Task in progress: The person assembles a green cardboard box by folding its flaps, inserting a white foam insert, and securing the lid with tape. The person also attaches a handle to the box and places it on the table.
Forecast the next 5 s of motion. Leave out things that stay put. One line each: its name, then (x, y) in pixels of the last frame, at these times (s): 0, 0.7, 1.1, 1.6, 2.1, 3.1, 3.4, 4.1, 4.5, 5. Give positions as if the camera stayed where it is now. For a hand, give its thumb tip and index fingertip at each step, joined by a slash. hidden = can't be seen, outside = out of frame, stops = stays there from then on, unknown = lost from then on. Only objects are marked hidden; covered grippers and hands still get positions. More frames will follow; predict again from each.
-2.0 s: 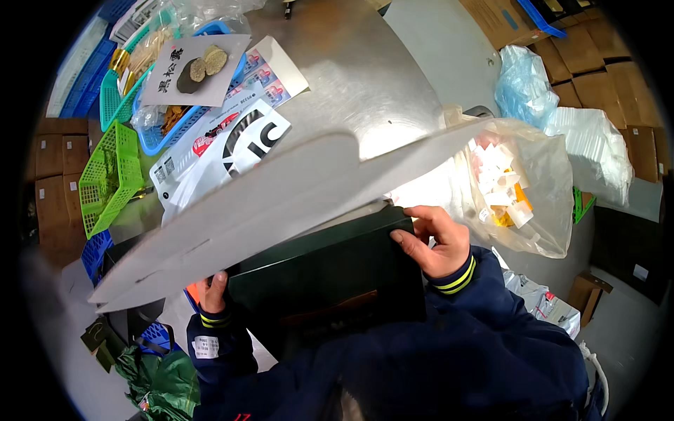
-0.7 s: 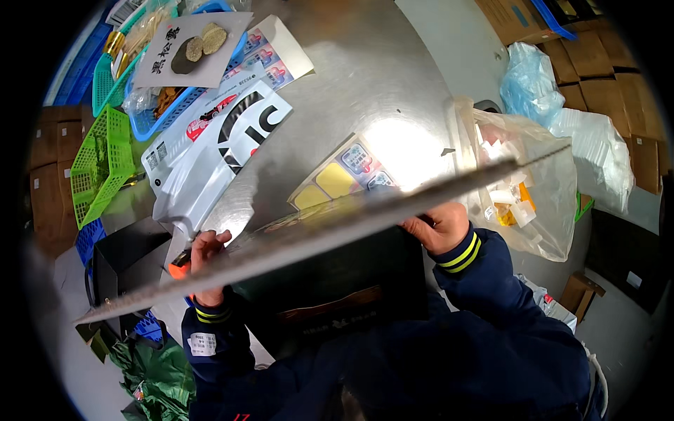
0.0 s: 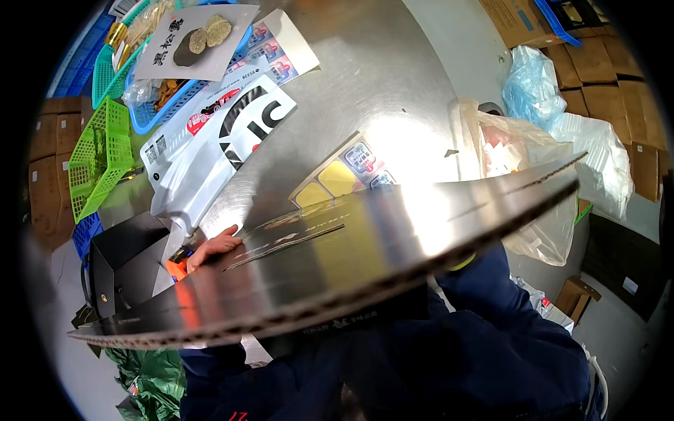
green cardboard gift box: (326, 274) (319, 257) (299, 337) (314, 288) (322, 221) (370, 285) (314, 322) (132, 345) hidden hidden
white foam box: hidden hidden (313, 328) (333, 287) (326, 233) hidden hidden (254, 294) stops
left hand: (225, 263)/(227, 244) (231, 246)/(224, 232) (216, 385)/(244, 381) (285, 364)/(274, 343) (304, 338)/(281, 299) (254, 374)/(299, 362) (213, 360)/(269, 368) (131, 394)/(212, 410) unknown
right hand: (400, 220)/(413, 197) (395, 209)/(409, 177) (535, 285)/(478, 335) (416, 304)/(417, 290) (410, 140)/(391, 136) (596, 119)/(573, 89) unknown

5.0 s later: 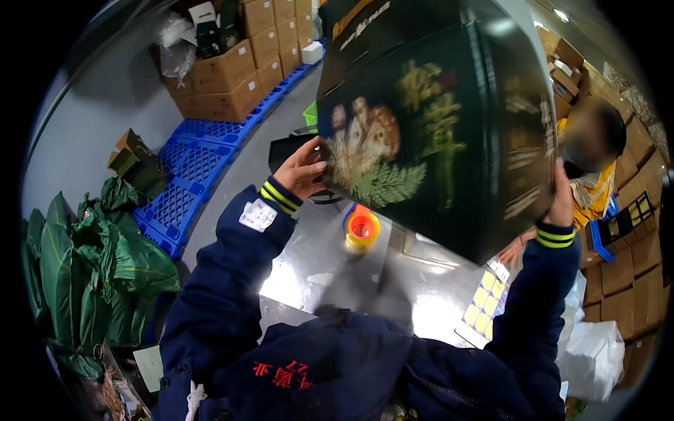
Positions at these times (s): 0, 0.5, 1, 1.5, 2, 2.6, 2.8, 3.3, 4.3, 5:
green cardboard gift box: (437, 126) (232, 296) (194, 302) (203, 238) (215, 232) (228, 264) (241, 267) (297, 253) (346, 303) (342, 294)
left hand: (323, 163)/(329, 140) (210, 285)/(214, 263) (219, 277)/(221, 268) (241, 331)/(246, 329) (252, 281)/(228, 251) (259, 334)/(242, 332) (226, 356)/(221, 348) (128, 264)/(126, 255) (103, 220)/(100, 198) (192, 209)/(200, 207)
right hand: (556, 163)/(540, 150) (326, 313)/(311, 261) (209, 282)/(206, 264) (239, 235)/(232, 224) (261, 273)/(252, 258) (312, 244)/(310, 235) (321, 216)/(321, 208) (401, 266)/(403, 264) (470, 339)/(467, 331) (459, 306)/(461, 306)

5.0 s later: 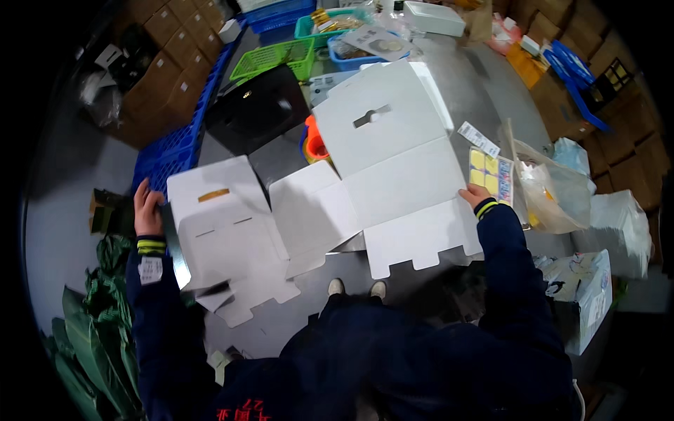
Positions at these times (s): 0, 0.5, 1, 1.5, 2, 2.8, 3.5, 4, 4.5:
green cardboard gift box: (321, 216) (320, 211) (323, 214) (333, 206) (305, 224) (338, 228) (262, 237) (247, 232) (284, 230)
left hand: (153, 205)/(157, 198) (164, 244)/(169, 246) (163, 276)/(164, 261) (166, 268)/(170, 249) (163, 295)/(160, 274) (196, 237)/(194, 216) (192, 220)/(192, 205) (196, 218)/(208, 210) (195, 181)/(208, 196)
right hand: (460, 192)/(462, 192) (464, 159)/(469, 171) (437, 132)/(425, 114) (465, 171)/(467, 157) (492, 214)/(492, 208) (518, 230)/(518, 228) (387, 236)/(391, 217) (230, 281)/(233, 259) (243, 278)/(256, 278)

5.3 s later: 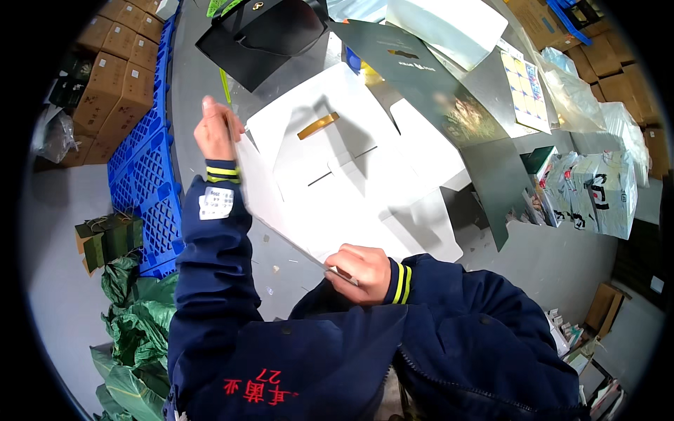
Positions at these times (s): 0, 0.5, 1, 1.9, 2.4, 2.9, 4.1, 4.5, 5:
green cardboard gift box: (374, 163) (395, 160) (411, 147) (410, 120) (399, 132) (418, 129) (422, 125) (430, 140) (430, 127)
orange tape dispenser with yellow tape: (360, 66) (360, 66) (360, 66) (353, 23) (328, 37) stops
left hand: (205, 101)/(235, 120) (409, 114)/(397, 120) (400, 128)/(398, 122) (362, 56)/(359, 50) (313, 49)/(314, 43) (387, 142)/(404, 114) (419, 177)/(421, 152) (457, 200)/(466, 179) (432, 138)/(430, 111)
right hand: (335, 276)/(332, 267) (406, 246)/(407, 239) (507, 166)/(495, 155) (503, 174)/(496, 162) (497, 190)/(496, 182) (460, 167)/(468, 168) (557, 321)/(557, 315) (573, 418)/outside unknown

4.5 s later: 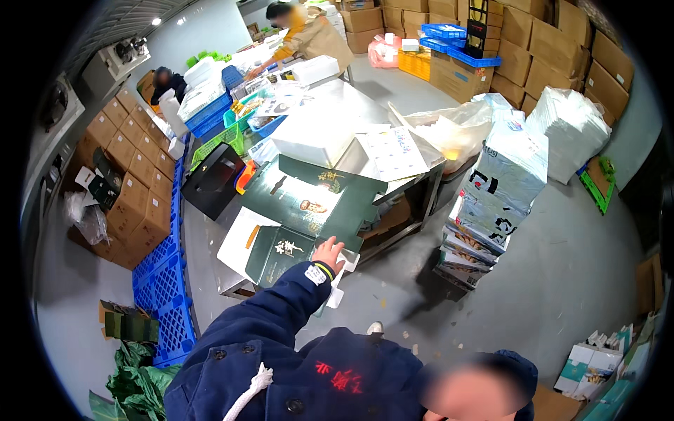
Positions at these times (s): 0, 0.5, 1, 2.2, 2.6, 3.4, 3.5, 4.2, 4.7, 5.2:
green cardboard gift box: (300, 221) (306, 213) (306, 217) (301, 221) (304, 226) (321, 224) (325, 226) (333, 239) (326, 242) (319, 233)
left hand: (346, 261)/(345, 241) (312, 221)/(304, 204) (325, 252)/(308, 242) (271, 309)/(262, 300) (219, 302)/(213, 292) (204, 141)/(207, 134) (219, 129)/(222, 124) (262, 135)/(265, 133) (267, 129)/(271, 128) (221, 115)/(229, 113)
right hand: outside (409, 346)/(416, 371) (374, 101)/(364, 84) (306, 228)/(314, 222) (300, 224)/(317, 223) (318, 228)/(328, 235) (318, 231)/(327, 238) (318, 242)/(325, 247) (315, 240)/(323, 246) (314, 229)/(323, 235)

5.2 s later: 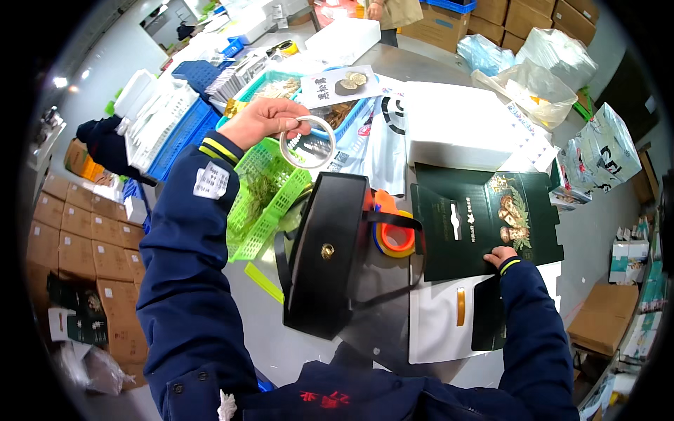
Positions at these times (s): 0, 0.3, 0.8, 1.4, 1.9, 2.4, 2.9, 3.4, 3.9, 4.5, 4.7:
thin white tape roll: (307, 142) (410, 264) (461, 302) (570, 309) (581, 293) (562, 305) (567, 297) (569, 278) stops
left hand: (299, 123)/(311, 115) (410, 241)/(413, 219) (456, 315)/(461, 302) (553, 321)/(553, 307) (570, 303)/(567, 301) (549, 311)/(547, 311) (542, 304)/(545, 292) (561, 294)/(567, 276) (560, 284)/(562, 282) (555, 286)/(563, 262) (549, 291)/(547, 270)
right hand: (485, 257)/(493, 258) (476, 250)/(480, 248) (488, 292)/(489, 256) (568, 323)/(574, 312) (581, 307)/(585, 297) (563, 311)/(558, 298) (561, 300)/(554, 297) (565, 290)/(564, 287) (568, 282)/(567, 279) stops

